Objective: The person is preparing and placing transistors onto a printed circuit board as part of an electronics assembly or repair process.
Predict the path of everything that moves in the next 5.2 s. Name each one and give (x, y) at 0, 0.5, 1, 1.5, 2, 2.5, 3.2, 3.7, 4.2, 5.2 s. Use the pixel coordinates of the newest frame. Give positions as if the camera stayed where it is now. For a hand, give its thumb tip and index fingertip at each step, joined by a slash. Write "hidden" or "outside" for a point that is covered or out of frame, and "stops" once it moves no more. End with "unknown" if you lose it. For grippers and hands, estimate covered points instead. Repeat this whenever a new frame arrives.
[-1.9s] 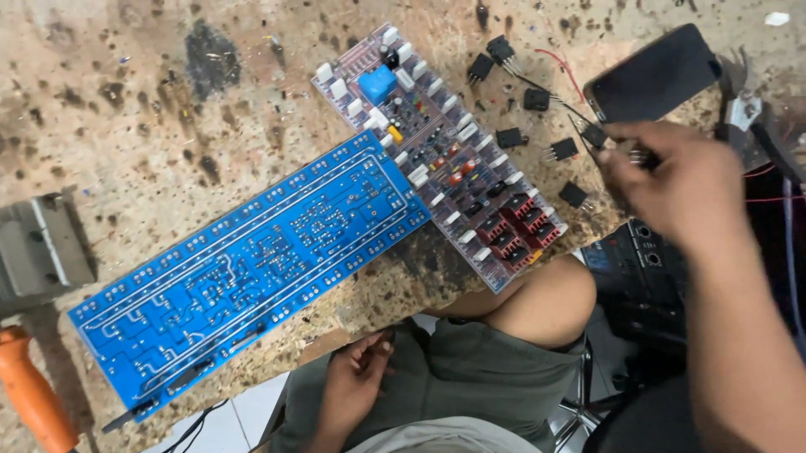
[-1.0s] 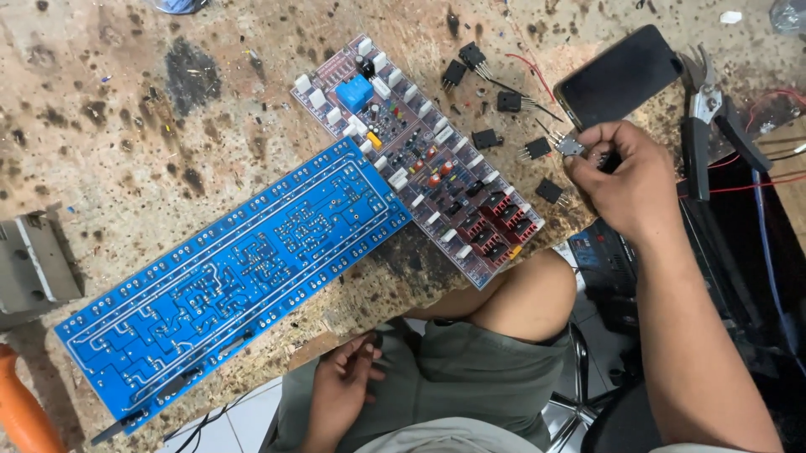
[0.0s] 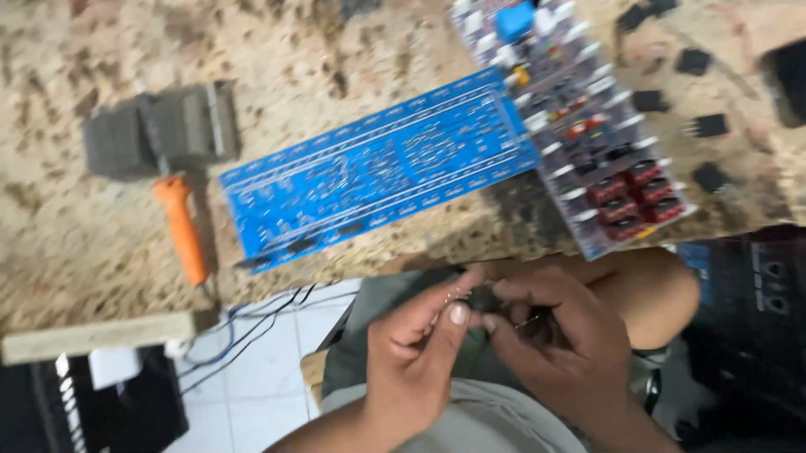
black three-legged power transistor: (482, 299) (433, 334) (416, 333) (432, 309) (476, 312) (510, 273) (488, 258) (494, 252) (486, 251) (473, 255)
black three-legged power transistor: (539, 315) hidden hidden hidden (604, 307) (548, 290) (482, 271) (488, 264) (481, 266) hidden
black three-legged power transistor: (710, 125) (710, 125) (710, 125) (710, 125) (710, 125) (710, 125) (729, 135) hidden hidden hidden
black three-legged power transistor: (709, 177) (709, 177) (709, 177) (709, 177) (709, 177) (709, 177) (709, 177) (720, 176) (733, 154) hidden
left hand: (464, 311)/(474, 276) (399, 356)/(423, 295) (373, 351)/(409, 301) (408, 304)/(440, 293) (462, 292)/(489, 297) (491, 273)/(518, 273) (476, 234)/(508, 237) (484, 229)/(512, 231) (481, 232)/(501, 234) (467, 264)/(477, 234)
right hand: (494, 314)/(494, 281) (458, 326)/(453, 326) (443, 331)/(448, 340) (482, 324)/(487, 307) (617, 298)/(612, 266) (536, 300)/(541, 278) (726, 140)/(744, 123) (724, 184)/(744, 146) (734, 157)/(749, 156) (537, 305)/(527, 277)

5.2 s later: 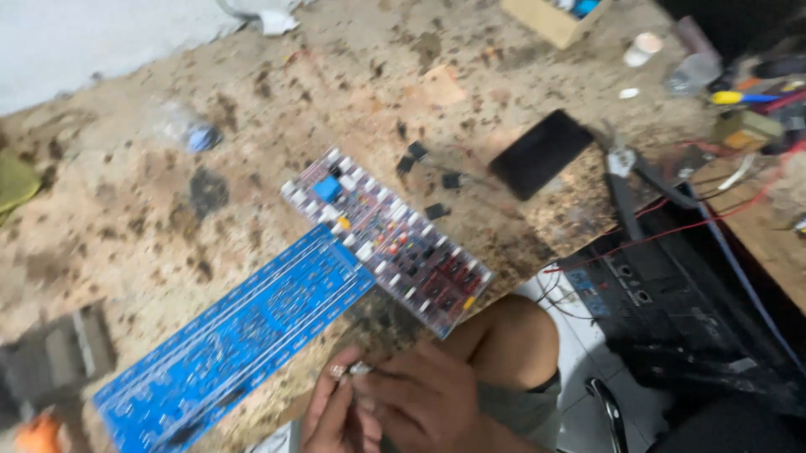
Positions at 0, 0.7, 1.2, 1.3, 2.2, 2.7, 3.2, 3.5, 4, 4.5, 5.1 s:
black three-legged power transistor: (358, 369) (338, 383) (277, 425) (267, 436) outside outside outside outside outside outside outside
black three-legged power transistor: hidden (347, 400) (292, 439) (282, 451) outside outside outside outside outside outside outside
black three-legged power transistor: hidden (360, 377) (343, 388) (336, 401) outside outside outside outside outside stops
left hand: (352, 379)/(357, 348) (329, 406)/(329, 361) (268, 449)/(277, 389) outside/(268, 398) outside/(239, 443) outside/(224, 452) outside/(226, 446) outside outside outside outside/(246, 444)
right hand: (375, 402)/(365, 381) (364, 391)/(355, 358) (339, 413)/(345, 357) (330, 424)/(337, 371) outside outside outside outside outside outside outside

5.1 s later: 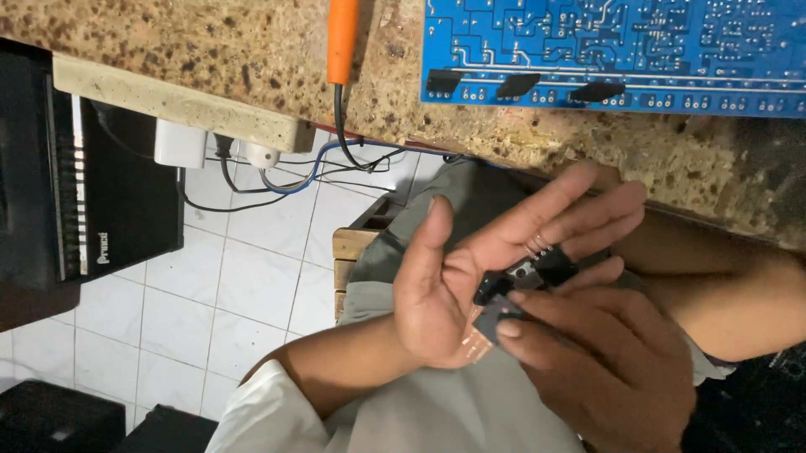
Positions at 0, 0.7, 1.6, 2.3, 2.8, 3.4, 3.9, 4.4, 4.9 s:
black three-legged power transistor: (497, 317) (466, 306) (469, 297) (475, 299) (473, 309) (470, 307) (461, 300) (456, 298) (446, 299)
black three-legged power transistor: (491, 287) (485, 287) (480, 277) hidden hidden hidden (488, 298) (487, 296) (478, 299)
black three-legged power transistor: (524, 274) (514, 270) (508, 292) hidden hidden hidden (515, 301) stops
left hand: (440, 203)/(592, 171) (413, 202)/(568, 159) (404, 186)/(557, 151) (442, 204)/(598, 182) (442, 214)/(589, 200) (444, 216)/(591, 201) (428, 215)/(595, 169) (417, 213)/(592, 159) (401, 215)/(595, 162)
right hand: (543, 332)/(507, 324) (527, 307)/(532, 280) (512, 323)/(538, 281) (484, 316)/(498, 273) (491, 326)/(491, 280) (488, 304)/(463, 264) (513, 346)/(552, 333) (552, 336)/(657, 281) (521, 329)/(603, 288)

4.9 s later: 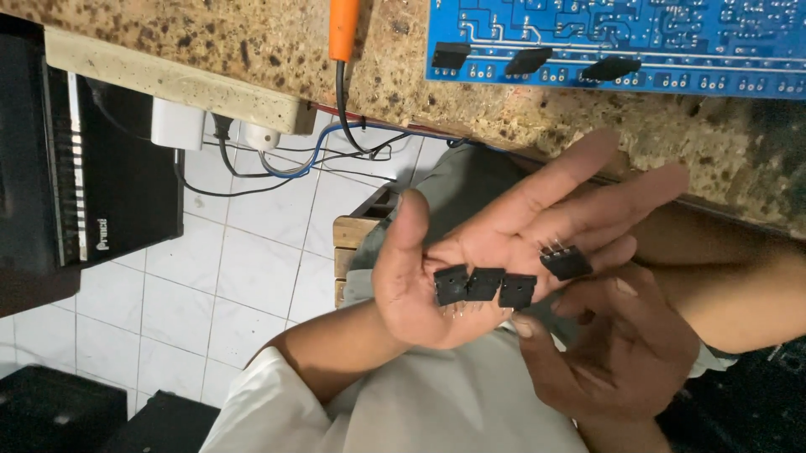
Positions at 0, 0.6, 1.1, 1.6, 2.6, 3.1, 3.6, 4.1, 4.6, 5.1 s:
black three-legged power transistor: (451, 284) (453, 294) (450, 290) (445, 286) (446, 279) (446, 281) (455, 260) (577, 264) (621, 275) (610, 275)
black three-legged power transistor: (565, 262) (564, 262) (561, 259) (558, 261) (568, 272) (542, 262) (551, 257) (664, 277) (705, 291) (698, 294)
black three-legged power transistor: (484, 284) (486, 289) (483, 285) (479, 285) (478, 279) (479, 272) (487, 260) (606, 269) (649, 281) (640, 282)
black three-legged power transistor: (516, 291) (516, 293) (514, 289) (512, 292) (511, 286) (514, 274) (517, 266) (634, 278) (675, 291) (667, 293)
left hand: (406, 196)/(608, 145) (405, 216)/(605, 147) (402, 213)/(603, 145) (398, 198)/(583, 144) (407, 190)/(584, 142) (388, 200)/(556, 115) (413, 174)/(567, 111) (542, 159)/(698, 121) (590, 171)/(753, 145) (592, 179)/(744, 152)
right hand: (524, 318)/(611, 277) (526, 320)/(628, 274) (534, 322)/(640, 276) (604, 283)/(640, 254) (604, 282)/(617, 249) (545, 287)/(566, 289) (508, 309)/(568, 257) outside outside outside

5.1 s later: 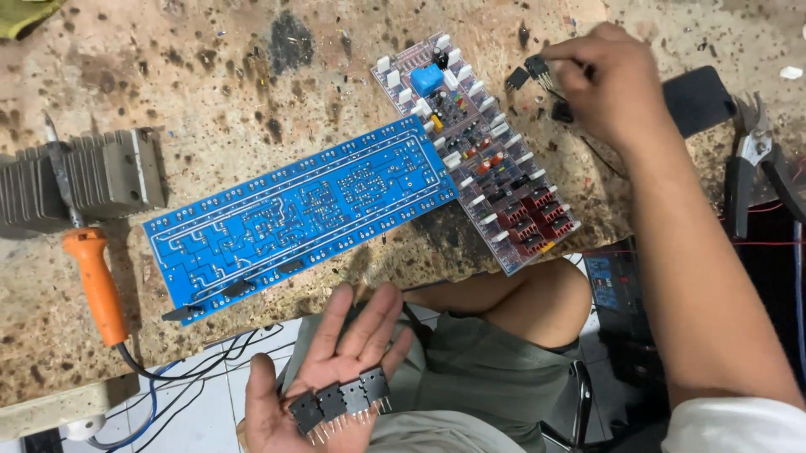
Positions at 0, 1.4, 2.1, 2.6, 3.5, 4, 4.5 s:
black three-legged power transistor: (306, 411) (251, 436) (242, 449) (261, 435) outside outside outside
black three-legged power transistor: (374, 384) (314, 403) (300, 420) (318, 412) (290, 427) (277, 423) (257, 427)
black three-legged power transistor: (331, 401) (273, 424) (262, 440) (282, 428) (251, 450) (236, 451) (219, 451)
black three-legged power transistor: (354, 396) (295, 417) (282, 434) (301, 423) (272, 442) (259, 441) (242, 443)
black three-legged power transistor: hidden hidden hidden (333, 382) (303, 417) (300, 401) (298, 399)
black three-legged power transistor: (536, 67) (430, 331) (344, 368) (325, 377) (300, 390) (288, 384) (271, 384)
left hand: (261, 360)/(352, 287) (208, 386)/(312, 306) (207, 400)/(294, 326) (221, 383)/(330, 314) (171, 410)/(299, 321) (160, 421)/(267, 327) (142, 432)/(245, 330)
right hand: (561, 67)/(543, 55) (437, 346)/(456, 322) (357, 378)/(353, 349) (376, 362)/(382, 332) (347, 387)/(343, 365) (335, 394)/(332, 358) (325, 404)/(333, 371)

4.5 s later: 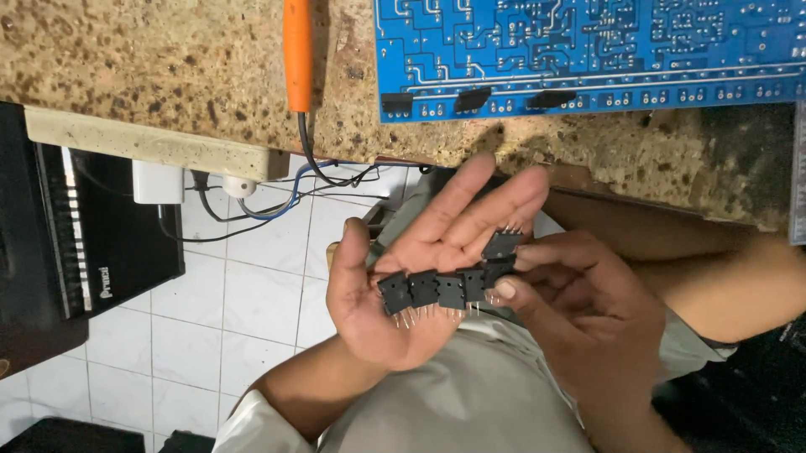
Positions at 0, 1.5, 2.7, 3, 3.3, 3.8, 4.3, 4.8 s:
black three-legged power transistor: (395, 293) (372, 278) (383, 281) (383, 291) (390, 299) (402, 310) (398, 311) (395, 304)
black three-legged power transistor: (474, 284) (449, 267) (462, 276) (461, 281) (465, 283) (477, 288) (472, 289) (470, 285)
black three-legged power transistor: (423, 288) (399, 273) (411, 277) (412, 284) (418, 289) (428, 298) (424, 299) (422, 294)
black three-legged power transistor: (451, 292) (427, 274) (439, 280) (439, 287) (445, 291) (456, 299) (452, 300) (450, 296)
black three-legged power transistor: (499, 271) (476, 254) outside outside stops
black three-legged power transistor: (502, 244) (475, 225) (489, 231) (488, 238) (495, 243) (505, 252) (503, 251) (501, 247)
left hand: (351, 229)/(484, 164) (319, 218)/(452, 145) (340, 215)/(468, 152) (336, 231)/(464, 158) (339, 243)/(469, 165) (352, 257)/(486, 173) (344, 258)/(482, 175) (344, 248)/(479, 171)
right hand: (501, 286)/(526, 257) (490, 286)/(503, 234) (696, 3)/outside outside (661, 146)/(678, 107) (511, 276)/(543, 232) (506, 276)/(540, 231) (507, 268)/(537, 227)

